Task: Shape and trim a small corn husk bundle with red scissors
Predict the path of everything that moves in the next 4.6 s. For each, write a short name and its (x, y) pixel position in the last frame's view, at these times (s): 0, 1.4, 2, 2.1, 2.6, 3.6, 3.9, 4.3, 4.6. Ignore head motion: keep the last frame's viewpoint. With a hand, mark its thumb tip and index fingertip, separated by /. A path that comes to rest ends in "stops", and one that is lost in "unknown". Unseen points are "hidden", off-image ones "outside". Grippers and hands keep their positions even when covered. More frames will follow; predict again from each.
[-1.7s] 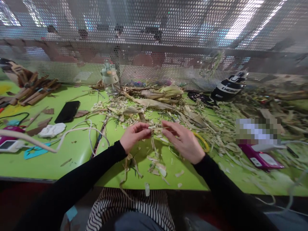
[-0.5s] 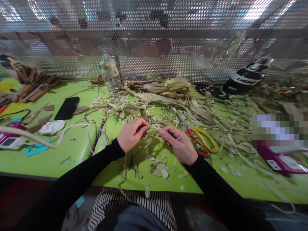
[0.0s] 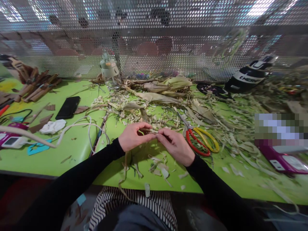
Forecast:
small corn husk bundle: (153, 132) (149, 124) (146, 118) (147, 119) (147, 122) (144, 125) (150, 124) stops
left hand: (156, 136)/(153, 131) (150, 122)/(147, 121) (147, 120)/(146, 118) (147, 119)/(146, 118) (148, 119)/(147, 120) (147, 118)/(150, 120) (155, 126)/(154, 127) (157, 129)/(156, 131) (158, 129)/(156, 133)
right hand: (156, 134)/(157, 140) (148, 126)/(149, 128) (146, 123)/(146, 128) (145, 123)/(146, 128) (147, 123)/(147, 130) (143, 129)/(148, 134) (152, 122)/(152, 119) (152, 124)/(153, 123) (152, 123)/(154, 123)

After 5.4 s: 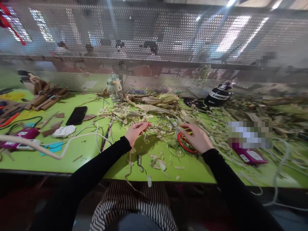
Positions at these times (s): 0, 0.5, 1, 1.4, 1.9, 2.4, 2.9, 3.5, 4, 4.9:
small corn husk bundle: (147, 126) (148, 128) (146, 125) (144, 124) (144, 123) (145, 124) (144, 119) (145, 123) (145, 123) (143, 126)
red and yellow handled scissors: (181, 136) (182, 136) (188, 134) (181, 135) (161, 139) (161, 138) (171, 136) (165, 141) (165, 140) (183, 133)
left hand: (148, 123)/(151, 125) (151, 125)/(153, 128) (148, 122)/(151, 125) (144, 119)/(146, 121) (144, 119)/(148, 122) (146, 121)/(150, 124) (146, 120)/(148, 122) (148, 121)/(148, 123) (149, 123)/(148, 124) (146, 121)/(146, 125)
right hand: (180, 129)/(178, 128) (182, 137)/(187, 137) (186, 132)/(192, 138) (175, 137)/(176, 135) (160, 136)/(152, 142) (161, 134)/(155, 143) (165, 134)/(164, 141) (163, 138)/(157, 144) (163, 136)/(160, 145) (181, 136)/(187, 136)

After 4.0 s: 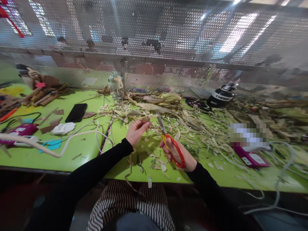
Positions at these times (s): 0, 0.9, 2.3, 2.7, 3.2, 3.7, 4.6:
small corn husk bundle: (146, 123) (145, 125) (154, 123) (153, 126) (153, 123) (151, 120) (150, 111)
red and yellow handled scissors: (168, 141) (185, 133) (195, 135) stops
left hand: (151, 123)/(150, 124) (148, 121)/(147, 125) (154, 121)/(152, 121) (153, 126)/(150, 126) (154, 124)/(152, 122) (150, 113)/(151, 117) (151, 111)/(148, 111)
right hand: (166, 136)/(162, 146) (182, 137)/(189, 137) (152, 124)/(153, 123) (152, 130)/(153, 129) (151, 129)/(152, 127) (151, 120)/(152, 125) (167, 123)/(166, 125)

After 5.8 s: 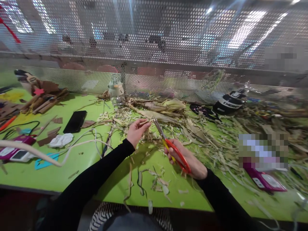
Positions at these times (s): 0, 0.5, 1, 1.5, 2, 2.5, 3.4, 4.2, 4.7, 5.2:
small corn husk bundle: (150, 121) (149, 122) (150, 123) (150, 123) (150, 123) (150, 123) (149, 121) (158, 127) (160, 130) (162, 131)
red and yellow handled scissors: (169, 145) (168, 145) (169, 145) (171, 147) (169, 147) (169, 150) (188, 147) (195, 149) stops
left hand: (151, 123)/(147, 121) (152, 124)/(148, 122) (152, 125)/(148, 123) (151, 123)/(147, 123) (152, 124)/(148, 123) (152, 125)/(148, 123) (148, 122)/(145, 120) (158, 122)/(157, 122) (162, 125)/(160, 127) (164, 127)/(164, 129)
right hand: (167, 147)/(166, 145) (165, 146)/(166, 147) (163, 147)/(168, 148) (166, 147)/(168, 149) (163, 148)/(166, 150) (165, 147)/(168, 154) (185, 146)/(192, 145) (160, 127)/(159, 131) (162, 129)/(159, 134) (159, 134)/(159, 142)

